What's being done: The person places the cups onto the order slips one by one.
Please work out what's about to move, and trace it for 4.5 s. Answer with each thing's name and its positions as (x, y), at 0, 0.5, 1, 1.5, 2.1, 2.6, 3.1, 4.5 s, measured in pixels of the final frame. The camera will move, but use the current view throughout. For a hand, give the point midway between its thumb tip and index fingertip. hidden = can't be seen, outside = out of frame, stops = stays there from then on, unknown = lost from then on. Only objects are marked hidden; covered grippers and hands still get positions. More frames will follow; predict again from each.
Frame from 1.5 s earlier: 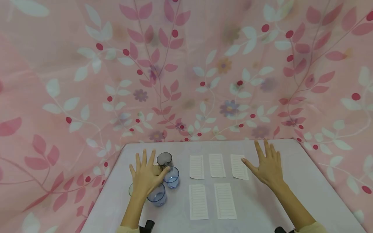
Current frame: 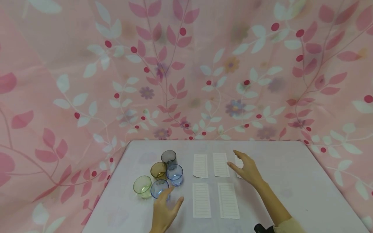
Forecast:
left hand: (177, 194) (179, 202) (178, 210) (179, 212) (180, 209) (181, 201) (156, 197) (150, 195)
right hand: (230, 158) (221, 158) (215, 157) (206, 157) (192, 156) (189, 156) (201, 159) (209, 169)

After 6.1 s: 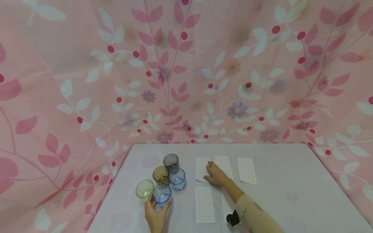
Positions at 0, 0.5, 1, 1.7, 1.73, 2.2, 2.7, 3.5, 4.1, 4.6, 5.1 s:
blue glass cup: (162, 195) (162, 195) (163, 195) (162, 188) (162, 187) (172, 175) (183, 162) (191, 154) (195, 155) (198, 155) (201, 157)
left hand: (160, 198) (160, 198) (160, 197) (160, 190) (160, 190) (170, 177) (181, 163) (189, 154) (193, 154) (197, 154) (200, 156)

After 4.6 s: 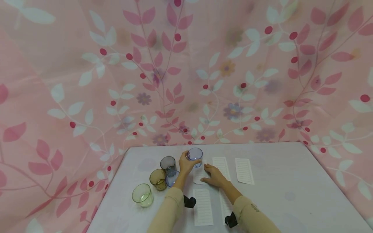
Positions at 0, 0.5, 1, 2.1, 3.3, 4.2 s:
left hand: (193, 156) (196, 157) (196, 158) (194, 157) (163, 172) (129, 190)
right hand: (201, 174) (202, 174) (202, 175) (201, 174) (212, 168) (225, 176)

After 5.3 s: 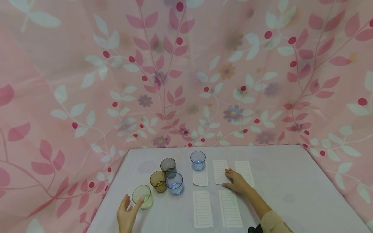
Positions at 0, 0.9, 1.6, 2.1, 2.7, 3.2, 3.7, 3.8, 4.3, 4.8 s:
light green glass cup: (143, 197) (143, 197) (143, 197) (143, 197) (143, 197) (141, 195) (139, 192) (138, 190) (137, 182) (140, 176)
left hand: (132, 197) (136, 198) (137, 198) (136, 198) (138, 198) (136, 197) (133, 193) (132, 192) (131, 184) (135, 177)

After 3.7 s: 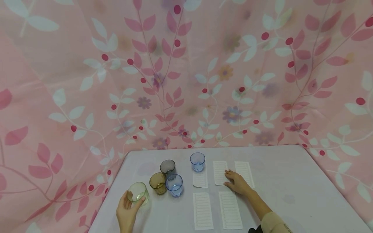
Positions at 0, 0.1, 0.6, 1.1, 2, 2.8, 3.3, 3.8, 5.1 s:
light green glass cup: (139, 194) (137, 192) (136, 184) (140, 178) (149, 172) (156, 166) (161, 161) (168, 160) (189, 155)
left hand: (133, 195) (132, 194) (131, 186) (135, 179) (143, 173) (151, 167) (156, 162) (163, 160) (186, 155)

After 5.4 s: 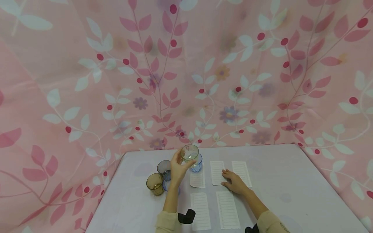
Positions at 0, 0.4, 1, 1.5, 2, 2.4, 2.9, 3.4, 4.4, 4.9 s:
light green glass cup: (190, 155) (194, 154) (202, 152) (209, 152) (215, 153) (216, 155) (217, 160) stops
left hand: (187, 154) (191, 154) (200, 151) (207, 151) (212, 152) (214, 155) (216, 159) (215, 161) stops

